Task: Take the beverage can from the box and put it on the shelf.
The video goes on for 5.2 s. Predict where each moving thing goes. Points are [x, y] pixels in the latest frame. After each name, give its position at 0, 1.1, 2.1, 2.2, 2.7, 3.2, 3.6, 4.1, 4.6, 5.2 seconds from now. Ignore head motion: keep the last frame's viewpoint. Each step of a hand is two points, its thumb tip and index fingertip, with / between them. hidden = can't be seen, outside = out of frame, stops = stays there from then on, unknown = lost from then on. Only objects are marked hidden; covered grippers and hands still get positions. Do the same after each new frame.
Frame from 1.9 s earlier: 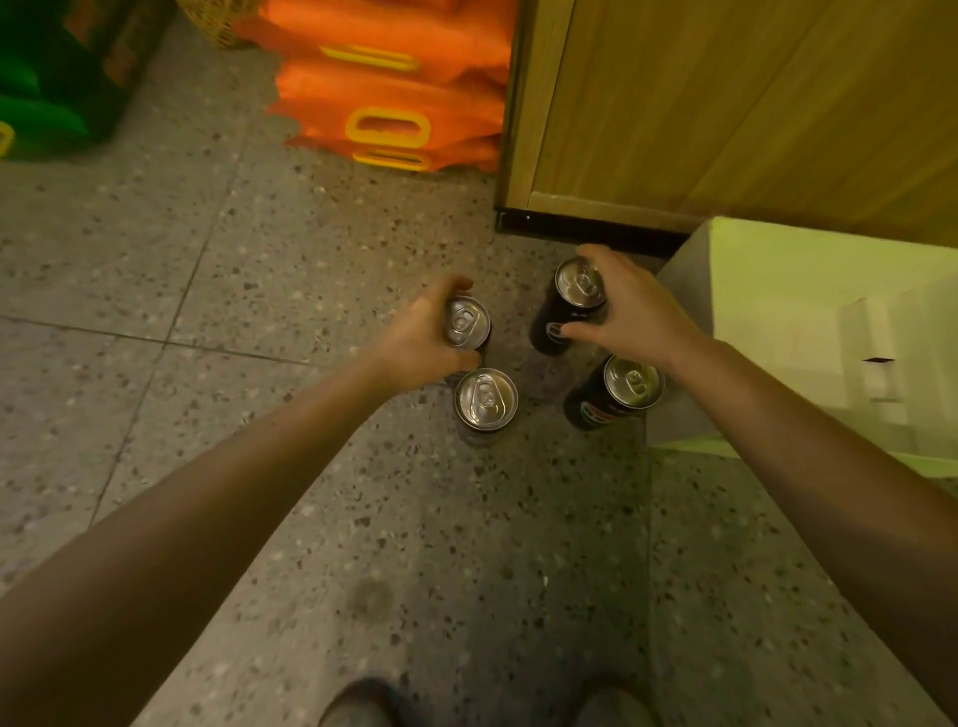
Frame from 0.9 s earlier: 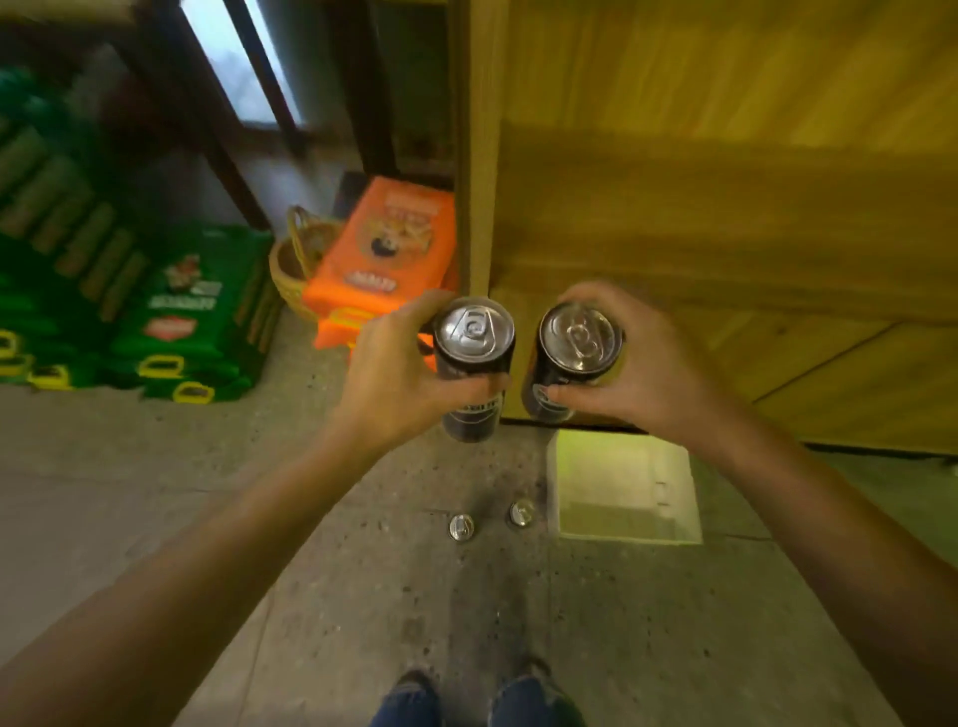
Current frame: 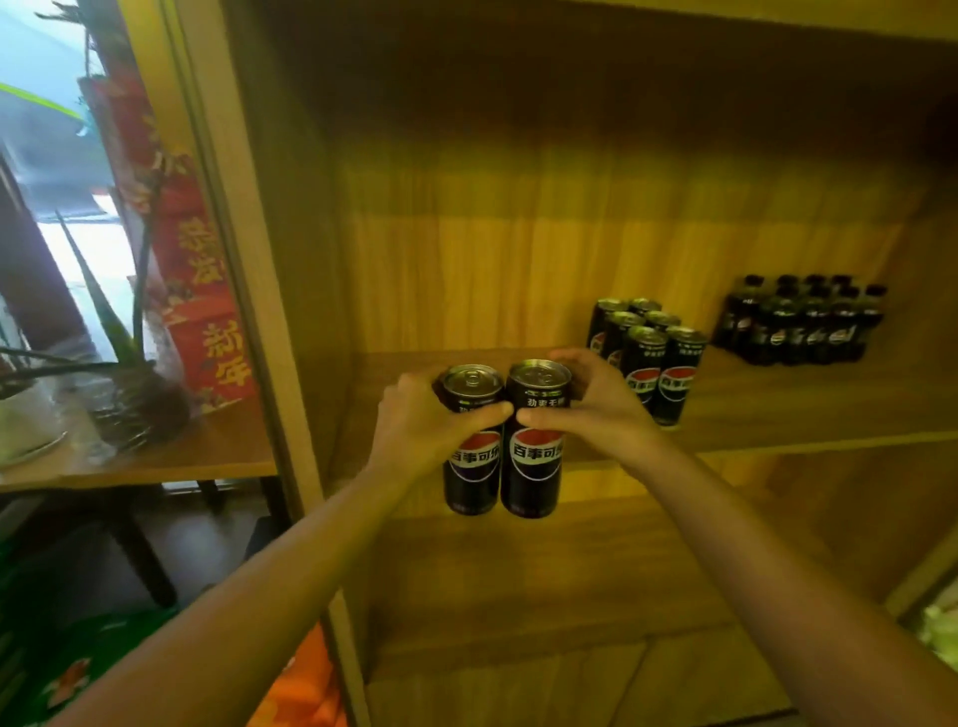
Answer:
black Pepsi can: [473, 439] [489, 373] [476, 370] [476, 369] [475, 367] [478, 357] stops
black Pepsi can: [536, 438] [529, 373] [515, 370] [514, 369] [513, 366] [515, 353] stops
left hand: [513, 405]/[481, 369] [522, 355]/[487, 331] [490, 402]/[452, 375] [490, 399]/[452, 372] [490, 401]/[453, 368] [463, 374]/[422, 323] [447, 417]/[416, 339] [292, 624]/[260, 492] outside/[263, 660] outside
right hand: [515, 414]/[538, 358] [515, 373]/[530, 336] [504, 406]/[526, 382] [504, 403]/[527, 379] [501, 406]/[525, 376] [528, 356]/[545, 307] [489, 411]/[500, 342] [343, 614]/[380, 492] outside/[368, 648] outside

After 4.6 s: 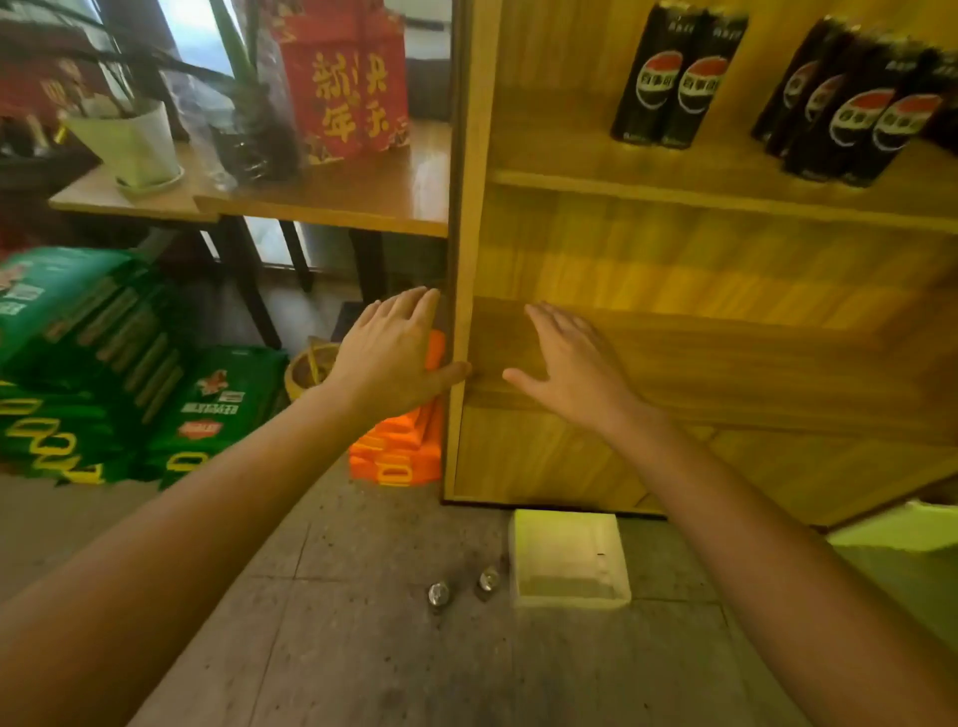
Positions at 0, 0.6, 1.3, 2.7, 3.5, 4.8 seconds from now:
black Pepsi can: [439, 598] [439, 598] [440, 601] [664, 260] [798, 4] [684, 79]
black Pepsi can: [488, 583] [488, 583] [483, 591] [793, 264] [845, 25] [738, 78]
left hand: [472, 374]/[440, 294] [454, 554]/[437, 513] [451, 611]/[440, 578] [658, 297]/[633, 221] [758, 60]/[731, 13] [678, 149]/[612, 127]
right hand: [499, 379]/[526, 311] [476, 543]/[490, 507] [476, 597]/[487, 567] [718, 282]/[763, 218] [756, 55]/[774, 21] [697, 131]/[717, 126]

